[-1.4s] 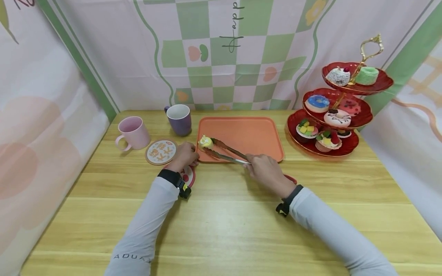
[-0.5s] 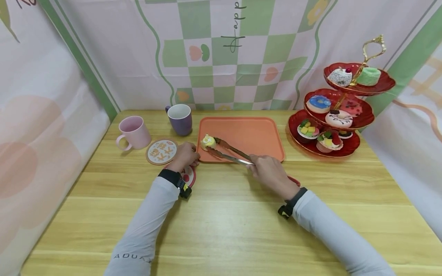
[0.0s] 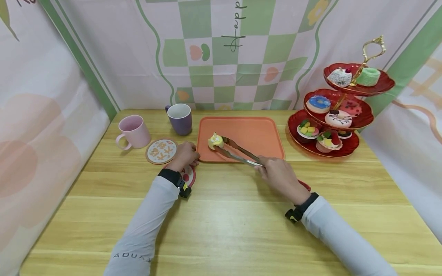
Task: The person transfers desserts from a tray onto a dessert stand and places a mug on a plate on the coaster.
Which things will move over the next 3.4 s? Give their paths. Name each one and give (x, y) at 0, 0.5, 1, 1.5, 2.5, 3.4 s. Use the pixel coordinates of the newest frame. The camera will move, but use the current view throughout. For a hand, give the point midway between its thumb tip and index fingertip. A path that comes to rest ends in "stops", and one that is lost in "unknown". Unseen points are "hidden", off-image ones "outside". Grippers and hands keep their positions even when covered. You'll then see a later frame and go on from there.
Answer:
yellow cake with cream topping: (215, 141) (228, 137) (241, 133) (255, 128) (282, 110) (319, 82)
metal tongs with red handle: (260, 163) (272, 161) (285, 159) (300, 157) (333, 145) (371, 128)
right hand: (264, 166) (277, 163) (292, 158) (308, 159) (345, 147) (388, 131)

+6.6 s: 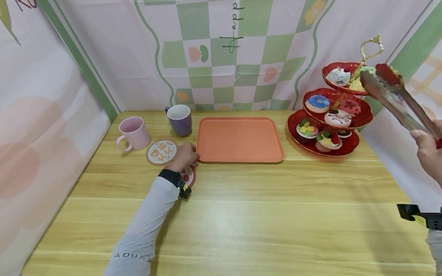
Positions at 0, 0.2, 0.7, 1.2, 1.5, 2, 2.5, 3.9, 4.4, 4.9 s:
metal tongs with red handle: (416, 119) (400, 122) (372, 125) (340, 135) (326, 137) (304, 144) (284, 146) (264, 146) stops
right hand: (432, 125) (416, 130) (389, 131) (352, 138) (340, 141) (316, 147) (295, 147) (271, 145) stops

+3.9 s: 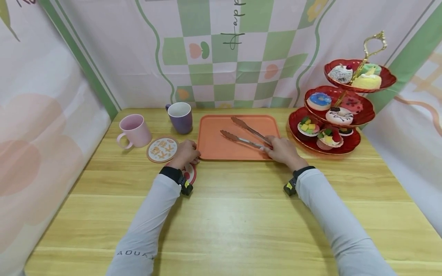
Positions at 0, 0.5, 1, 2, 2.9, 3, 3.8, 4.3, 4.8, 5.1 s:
left hand: (207, 152) (207, 151) (207, 152) (208, 153) (200, 172) (196, 172) (185, 171) (177, 163) (176, 162) (182, 160)
right hand: (272, 143) (272, 145) (273, 143) (272, 154) (273, 182) (273, 184) unknown

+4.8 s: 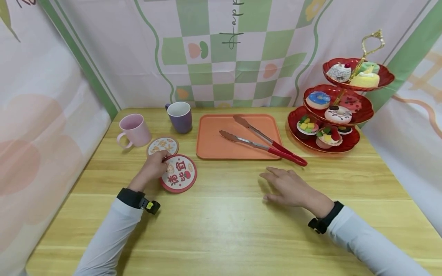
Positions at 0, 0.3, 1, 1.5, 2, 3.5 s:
red-rimmed round coaster: (178, 173) (185, 171) (220, 177) (238, 181) (241, 182) (281, 171)
left hand: (176, 161) (182, 159) (214, 169) (229, 176) (231, 178) (233, 190)
right hand: (271, 187) (269, 183) (262, 180) (261, 176) (263, 178) (302, 166)

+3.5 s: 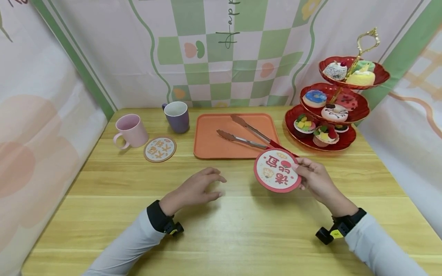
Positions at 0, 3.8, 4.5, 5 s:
red-rimmed round coaster: (278, 170) (354, 171) stops
left hand: (231, 189) (219, 190) (218, 181) (217, 174)
right hand: (299, 164) (363, 164) (304, 163) (281, 179)

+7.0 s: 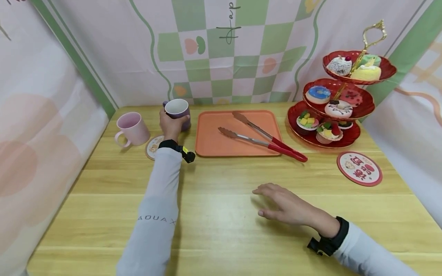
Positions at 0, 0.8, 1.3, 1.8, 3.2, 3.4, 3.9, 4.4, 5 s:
purple mug: (178, 114) (178, 114) (176, 112) (182, 115) (214, 148) (221, 154) (235, 169) (244, 178) (248, 181)
left hand: (184, 111) (183, 111) (182, 109) (187, 112) (219, 148) (225, 156) (240, 171) (248, 180) (250, 183)

